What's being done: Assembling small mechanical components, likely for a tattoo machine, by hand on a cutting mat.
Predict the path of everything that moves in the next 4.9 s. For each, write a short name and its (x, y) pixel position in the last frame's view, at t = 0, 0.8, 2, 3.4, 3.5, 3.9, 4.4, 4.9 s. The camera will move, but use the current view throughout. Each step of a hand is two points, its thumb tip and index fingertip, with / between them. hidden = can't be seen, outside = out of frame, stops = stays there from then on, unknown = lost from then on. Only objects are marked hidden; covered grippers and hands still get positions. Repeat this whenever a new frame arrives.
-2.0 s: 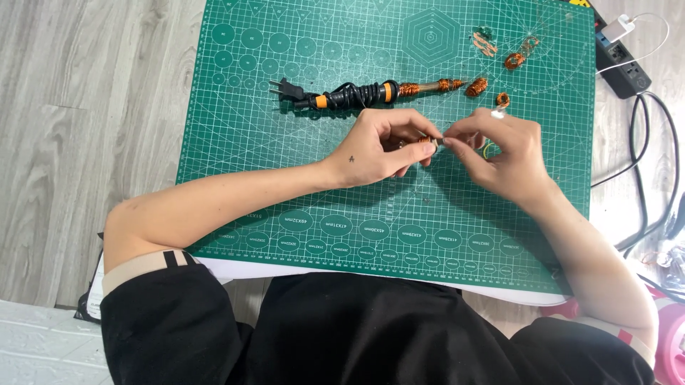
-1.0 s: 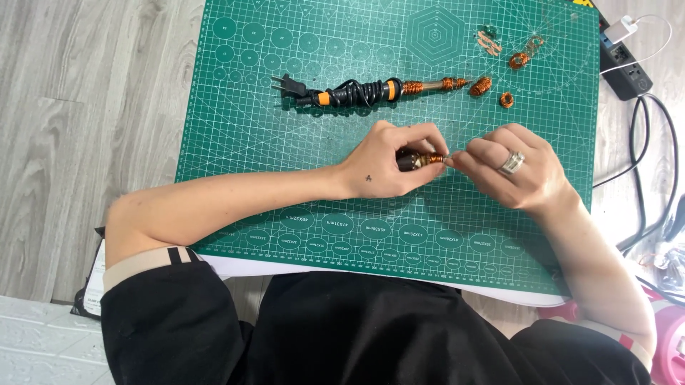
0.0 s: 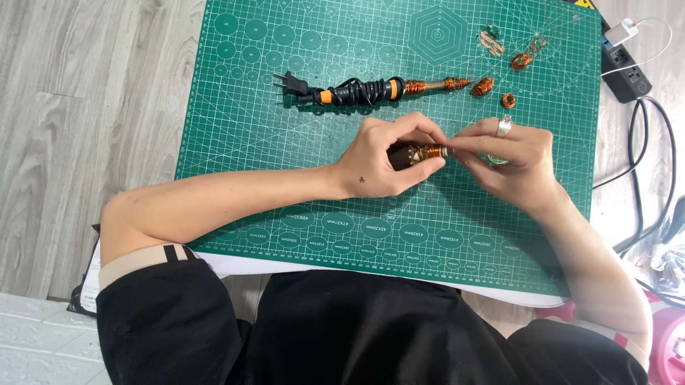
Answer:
small motor armature with copper coil: (400, 157) (406, 163) (403, 153) (402, 141) (402, 142) (407, 163) (405, 149) (406, 152)
left hand: (441, 160)/(445, 143) (447, 170)/(449, 162) (443, 153)/(449, 147) (442, 140)/(443, 126) (441, 143)/(443, 128) (441, 171)/(448, 147) (441, 148)/(449, 137) (441, 151)/(448, 142)
right hand: (453, 144)/(447, 149) (455, 177)/(455, 173) (464, 139)/(459, 138) (467, 135)/(454, 138) (465, 130)/(456, 138) (456, 135)/(452, 141) (470, 134)/(458, 150) (453, 141)/(451, 146)

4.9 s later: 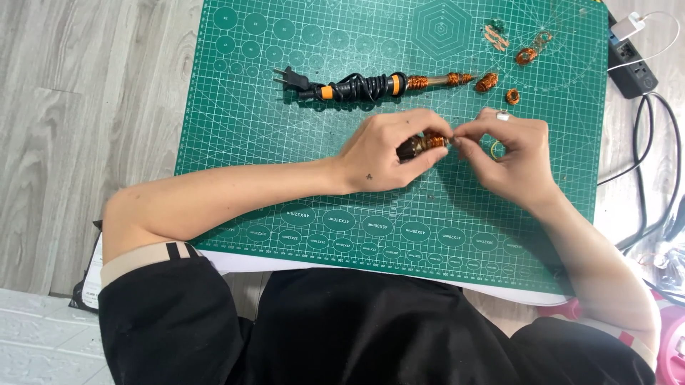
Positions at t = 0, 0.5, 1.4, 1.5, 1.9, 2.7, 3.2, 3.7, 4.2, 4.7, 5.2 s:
small motor armature with copper coil: (407, 150) (408, 157) (403, 139) (402, 140) (402, 146) (403, 149) (402, 150) (402, 152) (399, 167) (406, 151) (407, 146)
left hand: (443, 148)/(450, 139) (440, 167)/(449, 136) (440, 138)/(443, 125) (441, 139)/(448, 127) (443, 149)/(453, 138) (439, 169)/(442, 145) (437, 173)/(440, 151) (437, 169)/(441, 158) (428, 195)/(440, 165) (435, 159)/(430, 138) (430, 148)/(430, 133)
right hand: (454, 138)/(453, 143) (456, 130)/(458, 143) (452, 134)/(458, 137) (455, 134)/(456, 139) (452, 140)/(455, 144) (452, 146)/(454, 149) (450, 148)/(455, 155) (448, 152)/(451, 154) (449, 170)/(451, 176) (464, 136)/(461, 149) (449, 135)/(467, 146)

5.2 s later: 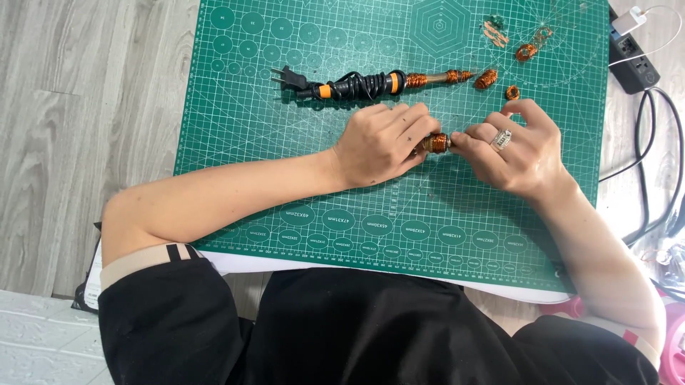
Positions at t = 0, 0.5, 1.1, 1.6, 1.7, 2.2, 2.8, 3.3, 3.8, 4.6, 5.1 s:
small motor armature with copper coil: (407, 144) (408, 141) (408, 141) (406, 138) (406, 138) (406, 139) (412, 154) (412, 153) (414, 151) (422, 164) (422, 161)
left hand: (430, 147)/(430, 131) (439, 147)/(434, 129) (438, 147)/(434, 129) (435, 145)/(437, 118) (433, 147)/(440, 113) (434, 148)/(435, 114) (438, 182)/(444, 140) (432, 187)/(443, 136) (413, 163)/(415, 131) (415, 162)/(432, 171) (432, 196)/(430, 175)
right hand: (449, 133)/(468, 144) (447, 135)/(457, 134) (448, 140)/(455, 129) (448, 139)/(456, 125) (449, 136)/(457, 123) (440, 149)/(452, 115) (465, 140)/(493, 132) (470, 120)/(502, 109) (471, 118)/(501, 105) (467, 117)/(485, 96) (465, 117)/(481, 94)

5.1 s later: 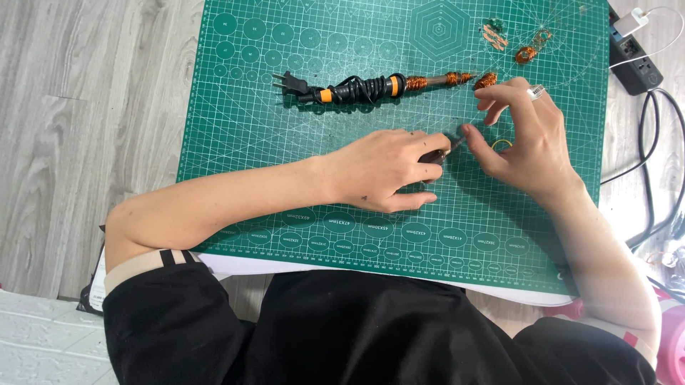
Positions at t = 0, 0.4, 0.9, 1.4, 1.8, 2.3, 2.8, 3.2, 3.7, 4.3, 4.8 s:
left hand: (431, 199)/(430, 178) (420, 178)/(431, 168) (421, 178)/(430, 167) (424, 178)/(430, 169) (421, 177)/(423, 175) (421, 178)/(424, 174) (421, 178)/(423, 174) (421, 177)/(423, 175) (424, 174)/(428, 169) (426, 168)/(440, 162) (426, 169)/(441, 162)
right hand: (464, 120)/(479, 97) (461, 124)/(474, 97) (460, 127)/(472, 96) (460, 127)/(472, 96) (458, 130)/(467, 96) (457, 132)/(465, 95) (456, 133)/(462, 95) (455, 134)/(464, 94) (460, 133)/(461, 102) (478, 136)/(457, 114) (475, 137)/(454, 113)

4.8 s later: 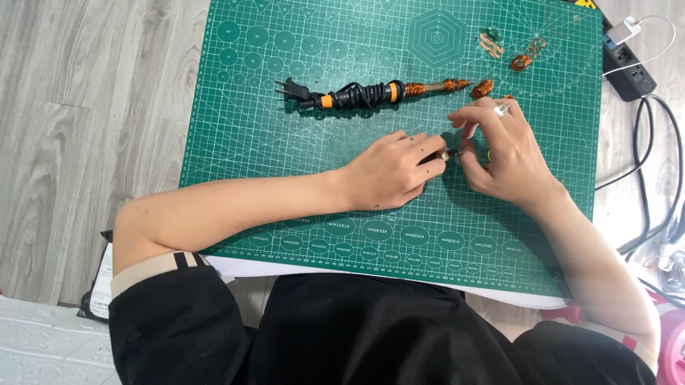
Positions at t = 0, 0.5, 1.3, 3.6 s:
left hand: (423, 173)/(439, 166) (423, 174)/(438, 166) (424, 174)/(439, 165) (359, 372)/(363, 366)
right hand: (472, 143)/(451, 119) (465, 141)/(451, 120) (458, 141)/(451, 122) (509, 139)/(497, 90)

